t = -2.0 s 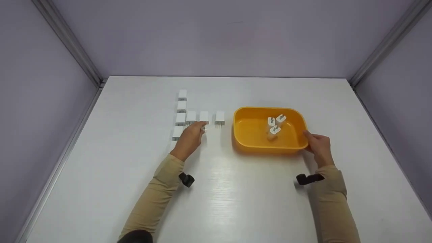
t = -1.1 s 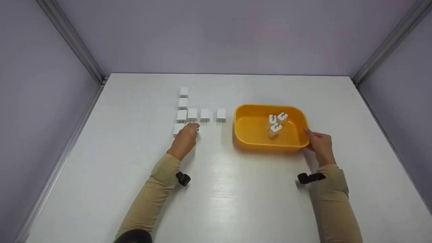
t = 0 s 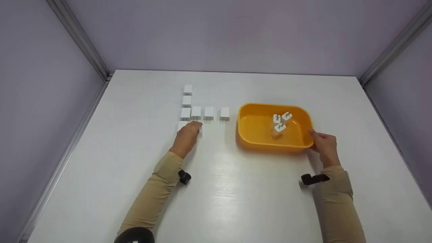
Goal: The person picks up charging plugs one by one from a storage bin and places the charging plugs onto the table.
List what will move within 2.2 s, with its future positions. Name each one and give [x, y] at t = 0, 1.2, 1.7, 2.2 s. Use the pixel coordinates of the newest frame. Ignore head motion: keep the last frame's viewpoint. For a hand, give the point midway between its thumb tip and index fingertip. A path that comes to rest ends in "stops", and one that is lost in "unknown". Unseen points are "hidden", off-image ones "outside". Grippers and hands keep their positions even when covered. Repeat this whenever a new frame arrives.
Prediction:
left hand: [200, 127] [199, 128] [205, 129] [222, 128]

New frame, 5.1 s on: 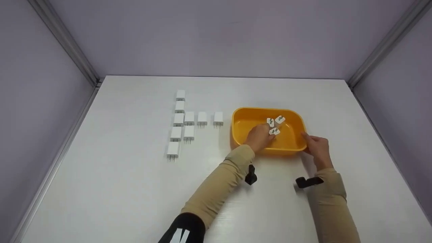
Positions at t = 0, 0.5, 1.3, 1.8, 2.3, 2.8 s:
white charging plug: [274, 132] [272, 134] [271, 132] [269, 130] [261, 127] [251, 127]
left hand: [273, 133] [271, 133] [271, 134] [270, 131] [261, 129] [253, 127]

